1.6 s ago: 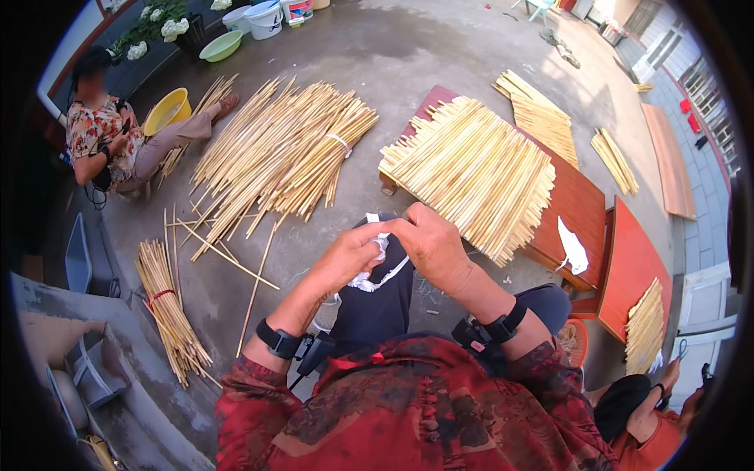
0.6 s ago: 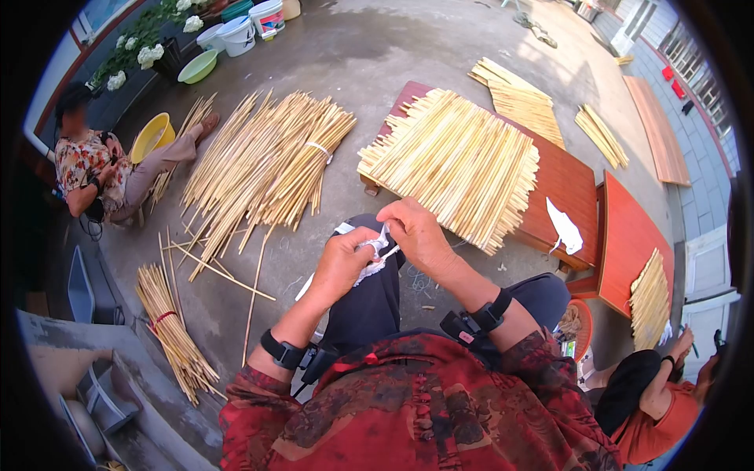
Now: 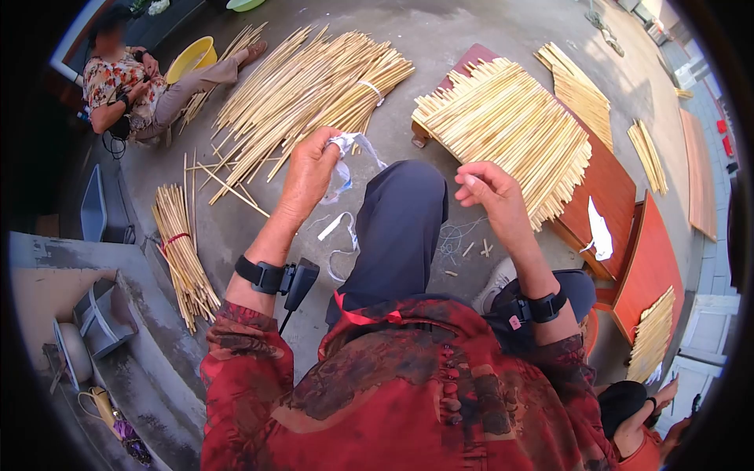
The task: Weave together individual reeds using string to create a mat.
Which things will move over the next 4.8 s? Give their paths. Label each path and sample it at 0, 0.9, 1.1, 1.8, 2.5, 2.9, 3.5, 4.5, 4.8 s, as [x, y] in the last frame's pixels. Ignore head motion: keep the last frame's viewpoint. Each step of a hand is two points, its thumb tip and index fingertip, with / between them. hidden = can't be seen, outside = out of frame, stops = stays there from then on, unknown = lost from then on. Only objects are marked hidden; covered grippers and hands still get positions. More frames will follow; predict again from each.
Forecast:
white cloth strip: [348, 153] [310, 221] [312, 221] [314, 218] [315, 224] [310, 236] [294, 243] [344, 205] hidden
left hand: [318, 149]/[324, 146] [282, 247]/[280, 251] [285, 250]/[285, 251] [301, 234]/[300, 235] [299, 244]/[297, 246] [293, 279]/[293, 279] [245, 271]/[244, 275] [356, 117]/[348, 119] [494, 190]/[478, 196]
right hand: [510, 183]/[503, 177] [604, 236]/[600, 231] [603, 238]/[601, 232] [604, 236]/[601, 232] [602, 237]/[599, 232] [602, 236]/[599, 232] [602, 237]/[599, 233] [560, 238]/[557, 236] [531, 231]/[530, 234]

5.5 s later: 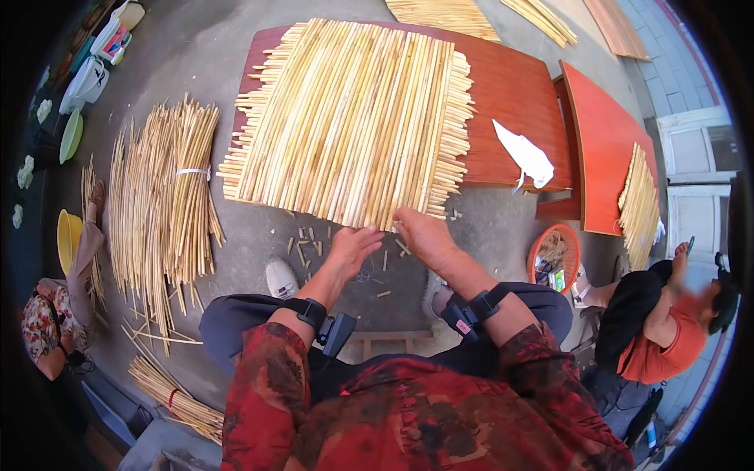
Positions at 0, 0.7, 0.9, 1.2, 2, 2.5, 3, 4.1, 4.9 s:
woven reed mat: [351, 124] [351, 121] [351, 121] [351, 122] [350, 124] [351, 124] [350, 117] [380, 97] [336, 236]
white string with needle: [364, 257] [364, 257] [364, 257] [364, 257] [364, 257] [364, 257] [364, 257] [364, 257] [352, 171]
left hand: [374, 227]/[375, 227] [387, 225]/[382, 218] [387, 224]/[380, 219] [387, 223]/[381, 219] [386, 221]/[380, 216] [386, 221]/[381, 221] [398, 224]/[390, 224] unknown
right hand: [397, 225]/[401, 220] [393, 230]/[395, 228] [392, 232]/[394, 229] [391, 231]/[393, 229] [389, 224]/[391, 221] [393, 229]/[394, 226] [468, 222]/[462, 212] [715, 330]/[717, 289] outside

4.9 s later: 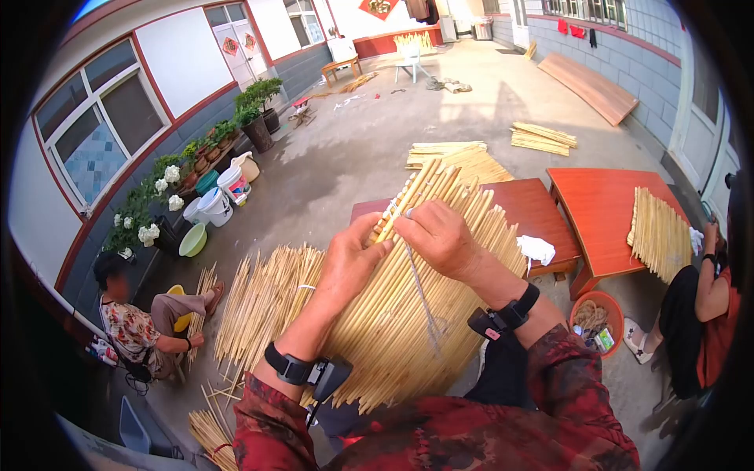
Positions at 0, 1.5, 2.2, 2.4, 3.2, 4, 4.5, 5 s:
woven reed mat: [401, 294] [390, 282] [395, 301] [404, 303] [404, 308] [399, 300] [393, 287] [383, 281]
white string with needle: [421, 288] [452, 297] [431, 262] [432, 253] [365, 206] [419, 248] [393, 244] [417, 255]
left hand: [384, 243]/[382, 218] [380, 248]/[370, 226] [423, 237]/[425, 209] [428, 240]/[431, 228] [257, 168]/[268, 138] [407, 256]/[395, 238] [384, 247]/[376, 225] [370, 240]/[361, 221]
right hand: [410, 232]/[408, 224] [453, 258]/[454, 255] [443, 209]/[433, 219] [460, 174]/[435, 171] [445, 219]/[438, 197] [438, 210]/[425, 202] [400, 246]/[410, 242] [464, 263]/[466, 275]

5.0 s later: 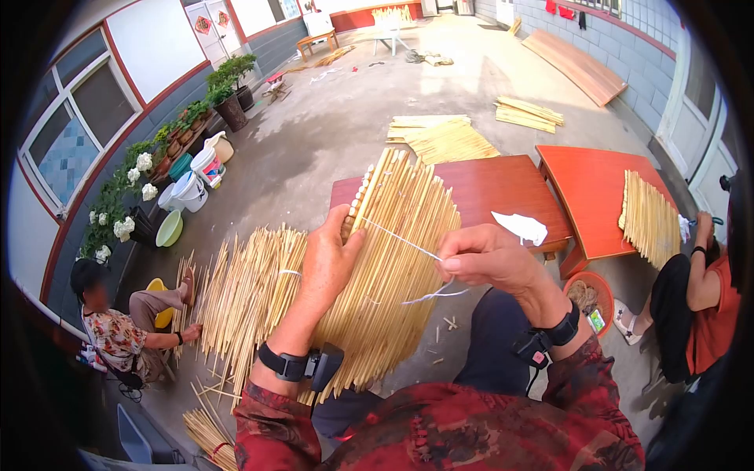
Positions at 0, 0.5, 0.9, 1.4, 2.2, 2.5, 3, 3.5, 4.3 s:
woven reed mat: [379, 277] [381, 266] [394, 243] [392, 253] [384, 264] [392, 268] [396, 263] [399, 257] [393, 270]
white string with needle: [422, 251] [475, 238] [469, 244] [426, 290] [544, 228] [487, 256] [418, 280] [386, 264] [442, 244]
left hand: [363, 231]/[352, 209] [353, 218]/[342, 197] [367, 223]/[364, 194] [381, 251]/[380, 218] [379, 243]/[374, 213] [392, 268]/[389, 237] [396, 270]/[393, 234] [383, 261]/[378, 228] [371, 244]/[373, 197]
right hand: [478, 262]/[479, 275] [564, 260]/[565, 268] [540, 264]/[542, 261] [412, 269]/[415, 252] [658, 237]/[642, 260] [522, 257]/[523, 234] [416, 308]/[413, 308] [376, 315]/[385, 320] [487, 244]/[474, 259]

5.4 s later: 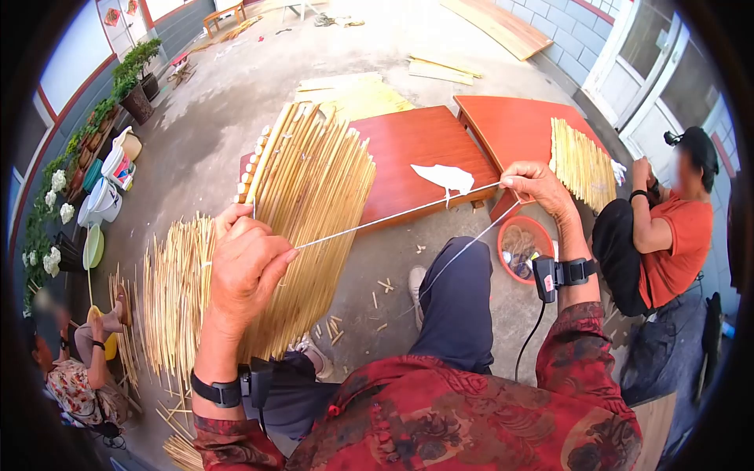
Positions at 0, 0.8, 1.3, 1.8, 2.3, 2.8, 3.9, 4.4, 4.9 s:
woven reed mat: [306, 224] [311, 220] [303, 227] [302, 218] [309, 214] [304, 209] [324, 219] [313, 222] [302, 239]
white string with needle: [406, 213] [332, 263] [393, 218] [415, 249] [383, 255] [342, 256] [336, 260] [346, 225] [365, 249]
left hand: [293, 253]/[286, 253] [328, 268]/[334, 239] [246, 251]/[249, 245] [330, 305]/[314, 292] [335, 281]/[342, 244] [314, 263]/[310, 251] [315, 263]/[308, 257] [310, 260]/[306, 249] [284, 249]/[265, 207]
right hand: [511, 181]/[511, 188] [364, 266]/[361, 258] [524, 193]/[522, 196] [505, 190]/[504, 191] [398, 252]/[397, 243] [386, 253]/[380, 246] [374, 258]/[373, 248] [419, 175]/[416, 177] [364, 209]/[363, 205]

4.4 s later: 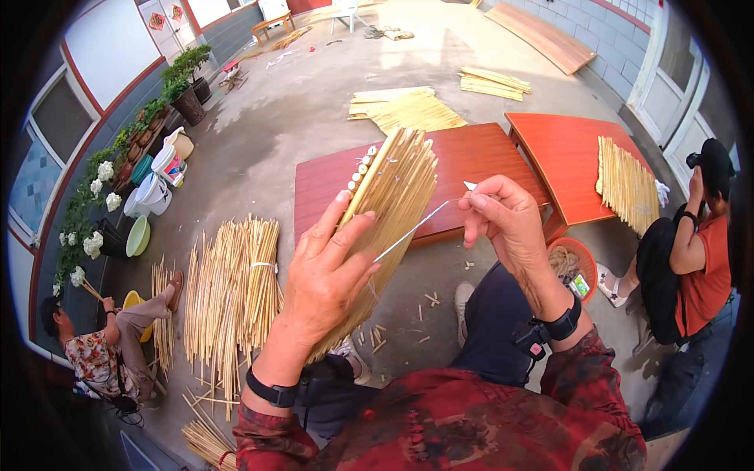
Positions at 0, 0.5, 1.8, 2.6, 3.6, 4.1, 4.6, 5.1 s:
woven reed mat: [377, 230] [365, 245] [360, 241] [353, 240] [405, 290] [403, 299] stops
white string with needle: [409, 234] [425, 258] [396, 266] [389, 260] [439, 336] [457, 358] [464, 363] [469, 362]
left hand: [371, 265]/[369, 254] [347, 254]/[330, 212] [328, 249]/[318, 212] [325, 248]/[316, 211] [400, 342]/[412, 301] [417, 355]/[429, 306] [421, 355]/[438, 305] [419, 351]/[435, 304]
right hand: [480, 191]/[476, 192] [426, 220]/[425, 216] [370, 225]/[356, 212] [368, 221]/[351, 210] [455, 332]/[443, 318] [474, 349]/[464, 342] [487, 351]/[473, 339] [488, 345]/[479, 336]

